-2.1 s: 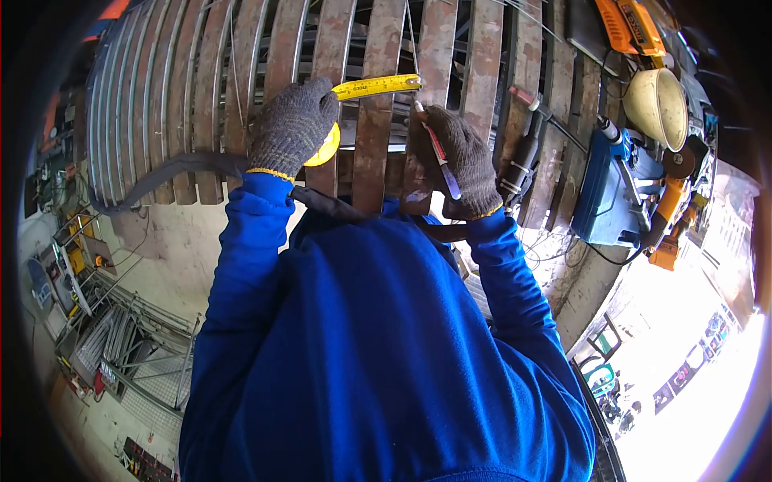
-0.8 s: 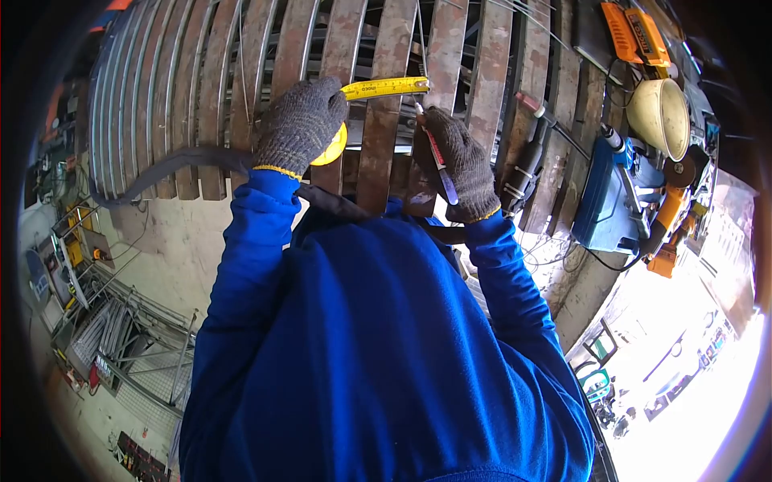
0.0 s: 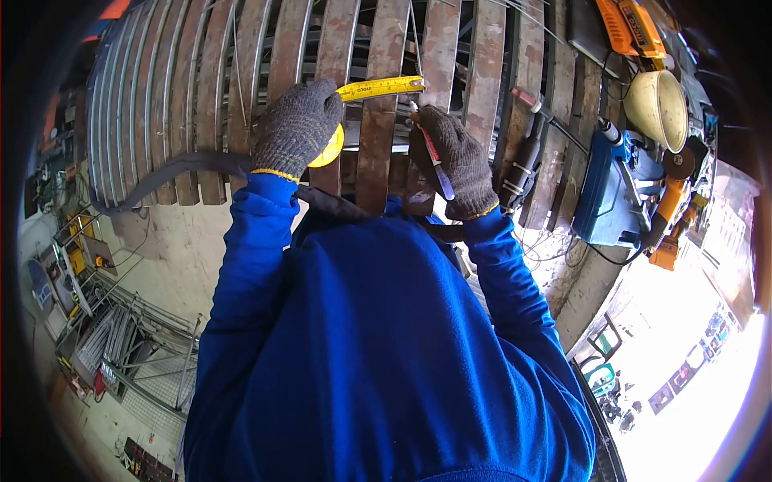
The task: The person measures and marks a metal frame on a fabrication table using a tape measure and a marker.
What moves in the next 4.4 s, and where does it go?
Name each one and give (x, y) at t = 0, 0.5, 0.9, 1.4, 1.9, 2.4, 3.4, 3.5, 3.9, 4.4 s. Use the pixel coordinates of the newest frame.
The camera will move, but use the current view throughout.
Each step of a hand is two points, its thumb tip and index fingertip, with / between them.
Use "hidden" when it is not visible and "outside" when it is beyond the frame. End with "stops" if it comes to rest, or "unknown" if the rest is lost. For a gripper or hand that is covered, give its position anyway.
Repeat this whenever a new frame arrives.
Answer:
red and white marker: (433, 152) (434, 151) (435, 152) (439, 157) (462, 133) (446, 92) (435, 156) (434, 154) stops
left hand: (336, 97)/(326, 100) (338, 99)/(327, 97) (339, 99)/(328, 95) (337, 98)/(332, 86) (330, 100)/(325, 87) (333, 99)/(324, 87) (339, 102)/(326, 91) stops
right hand: (418, 142)/(417, 116) (419, 142)/(420, 117) (419, 142)/(420, 117) (423, 143)/(424, 119) (441, 126)/(443, 99) (427, 87)/(435, 62) (418, 138)/(419, 114) (415, 141)/(417, 115) (412, 136)/(415, 113) (413, 134)/(414, 112)

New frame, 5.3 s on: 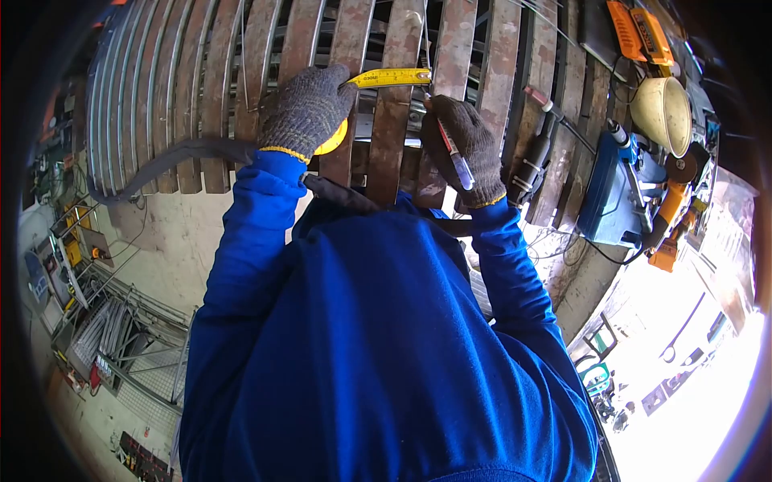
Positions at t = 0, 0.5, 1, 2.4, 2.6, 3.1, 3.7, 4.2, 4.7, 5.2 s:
red and white marker: (450, 142) (444, 143) (444, 143) (437, 144) (437, 142) (436, 141) (435, 142) (437, 141) (438, 141) (428, 140)
right hand: (429, 126)/(431, 104) (423, 127)/(427, 106) (424, 126)/(426, 105) (417, 127)/(418, 105) (416, 128)/(416, 106) (416, 128)/(417, 105) (416, 125)/(417, 107) (417, 123)/(418, 105) (417, 124)/(417, 106) (409, 132)/(410, 103)

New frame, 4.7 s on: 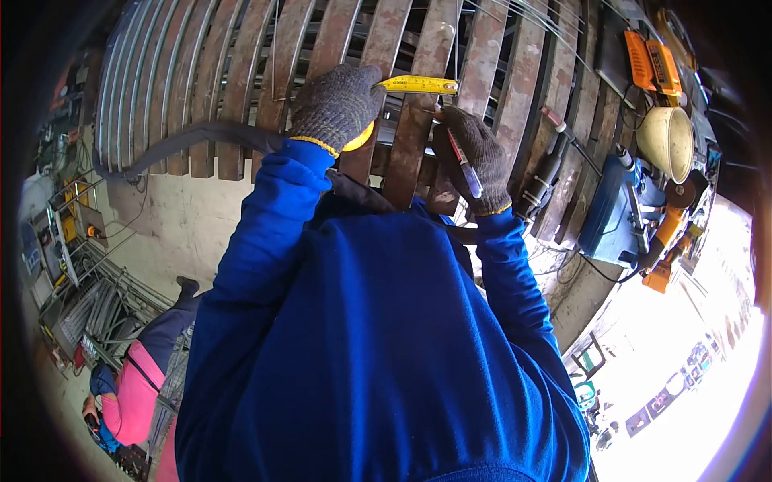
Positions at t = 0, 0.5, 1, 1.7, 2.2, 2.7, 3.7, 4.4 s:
red and white marker: (460, 151) (450, 149) (450, 151) (450, 149) (442, 153) (442, 149) (442, 149) (436, 147)
right hand: (442, 132)/(443, 116) (432, 139)/(436, 112) (431, 140)/(435, 113) (432, 138)/(435, 112) (427, 142)/(428, 114) (426, 139)/(424, 110) (428, 138)/(426, 111) (421, 139)/(419, 107)

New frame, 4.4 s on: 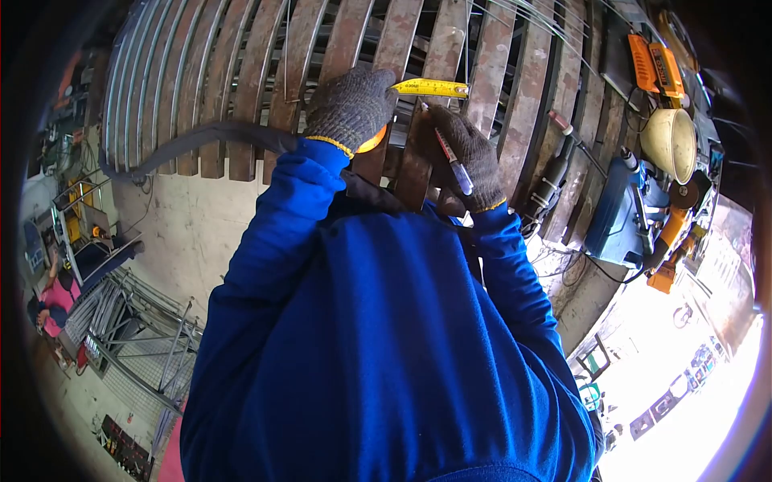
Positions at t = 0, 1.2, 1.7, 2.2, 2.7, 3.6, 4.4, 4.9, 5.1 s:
yellow tape measure: (373, 136) (372, 136) (371, 137) (365, 132) (349, 130) (337, 134) (333, 140) (338, 138) (344, 136)
red and white marker: (448, 149) (447, 149) (446, 159) (429, 122) (431, 122) (423, 141) (485, 115) (471, 111) (470, 111)
left hand: (394, 93)/(380, 87) (391, 94)/(381, 87) (392, 92)/(381, 88) (393, 96)/(381, 87) (385, 97)/(362, 87) (353, 91)/(342, 88) (353, 97)/(344, 92) (359, 91)/(342, 90) (361, 88)/(346, 85)
right hand: (433, 142)/(431, 110) (432, 142)/(430, 111) (430, 153)/(428, 120) (419, 142)/(427, 108) (421, 142)/(428, 116) (424, 141)/(413, 110) (482, 104)/(482, 79) (463, 95)/(467, 79) (464, 97)/(467, 81)

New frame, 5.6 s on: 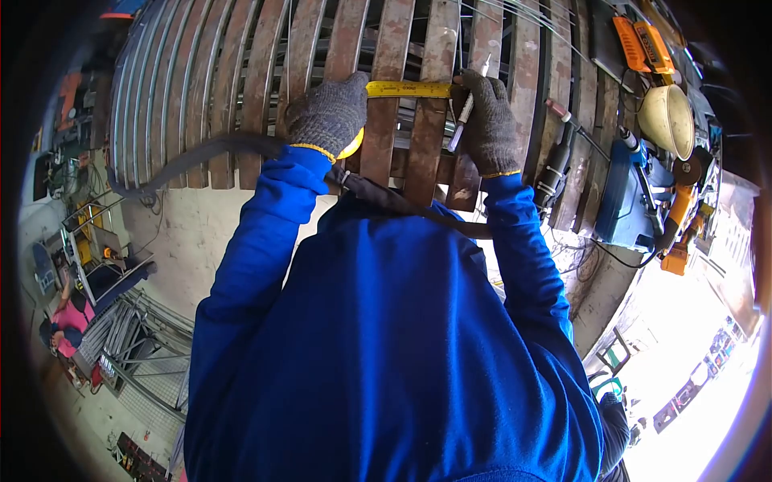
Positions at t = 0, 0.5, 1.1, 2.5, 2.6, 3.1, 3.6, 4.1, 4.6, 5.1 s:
red and white marker: (468, 107) (440, 146) (429, 148) (433, 149) (434, 149) (432, 148) (429, 149) stops
right hand: (460, 95)/(463, 79) (424, 129)/(418, 105) (417, 131)/(413, 107) (412, 132)/(412, 108) (412, 132)/(412, 108) (412, 129)/(412, 110) (415, 131)/(409, 110) (411, 128)/(403, 109) stops

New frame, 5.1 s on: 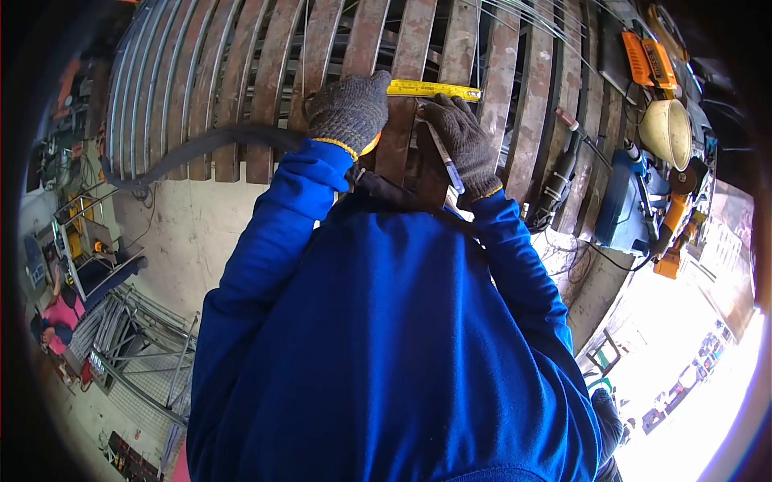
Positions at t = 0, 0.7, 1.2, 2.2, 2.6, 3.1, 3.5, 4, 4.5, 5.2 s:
red and white marker: (442, 148) (436, 149) (428, 151) (430, 148) (429, 148) (430, 149) (432, 147) (432, 148) (426, 149) (425, 148)
right hand: (426, 128)/(424, 111) (430, 132)/(419, 105) (417, 133)/(407, 108) (422, 134)/(415, 108) (424, 133)/(414, 108) (421, 134)/(414, 108) (422, 133)/(414, 109) (419, 132)/(412, 109) stops

